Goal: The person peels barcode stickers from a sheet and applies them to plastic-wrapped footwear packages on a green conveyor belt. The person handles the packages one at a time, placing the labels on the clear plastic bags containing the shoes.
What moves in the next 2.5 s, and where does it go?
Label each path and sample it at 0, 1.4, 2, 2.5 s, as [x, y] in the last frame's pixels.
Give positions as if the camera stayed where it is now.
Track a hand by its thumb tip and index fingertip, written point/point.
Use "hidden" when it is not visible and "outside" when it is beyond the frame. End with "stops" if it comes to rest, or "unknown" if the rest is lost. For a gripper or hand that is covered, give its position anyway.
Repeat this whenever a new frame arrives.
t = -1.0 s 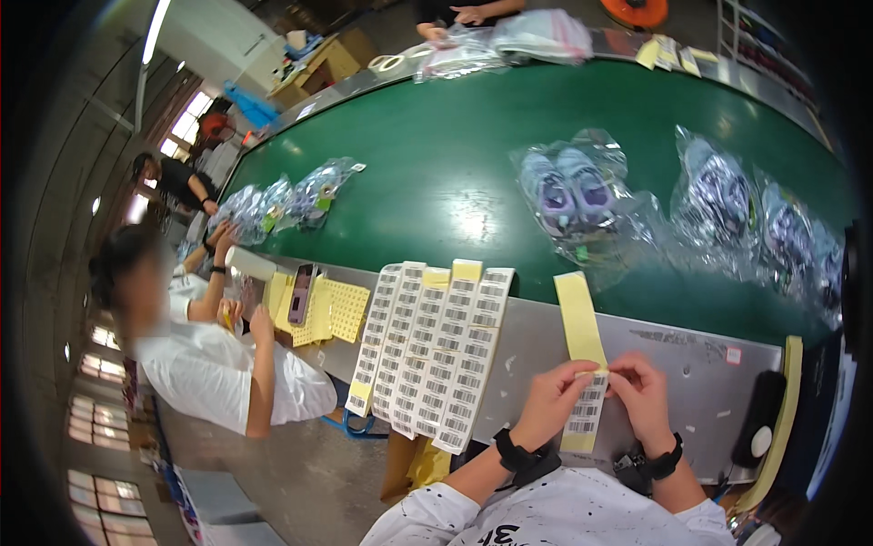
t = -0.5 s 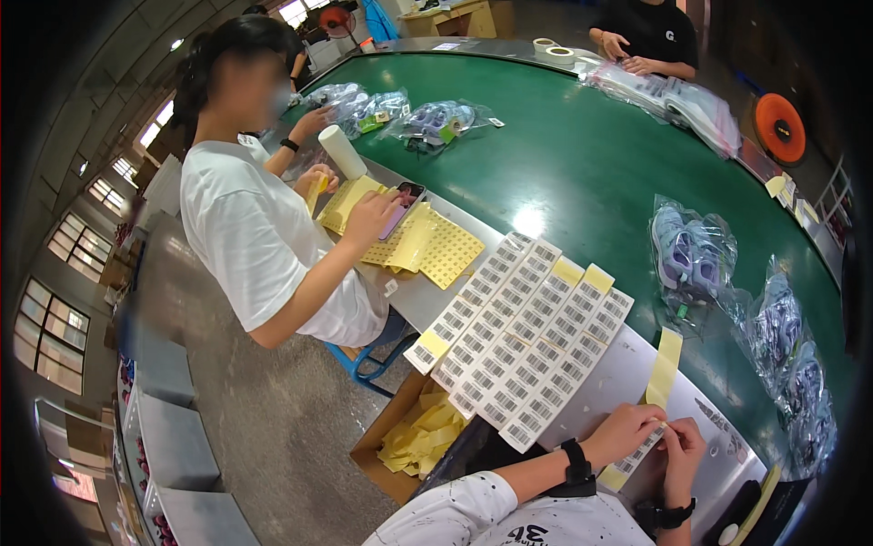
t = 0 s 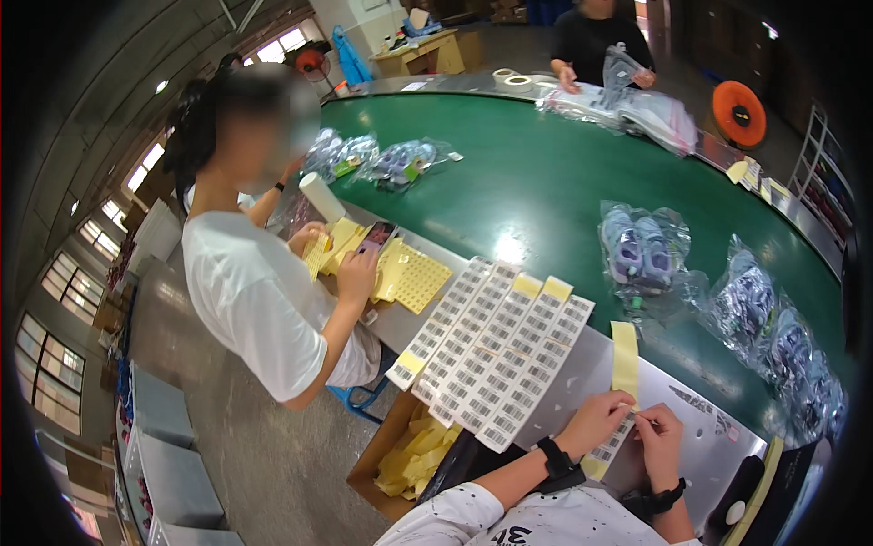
yellow backing strip of barcode stickers: [623, 388] [646, 348] [606, 363] [603, 371]
white barcode sticker: hidden [729, 286] [647, 198] [635, 205]
left hand: [627, 409]/[631, 402] [634, 357]/[637, 325] [596, 378]/[602, 364] [595, 394]/[598, 378]
right hand: [638, 419]/[638, 422] [744, 287]/[742, 286] [653, 194]/[652, 198] [640, 201]/[640, 203]

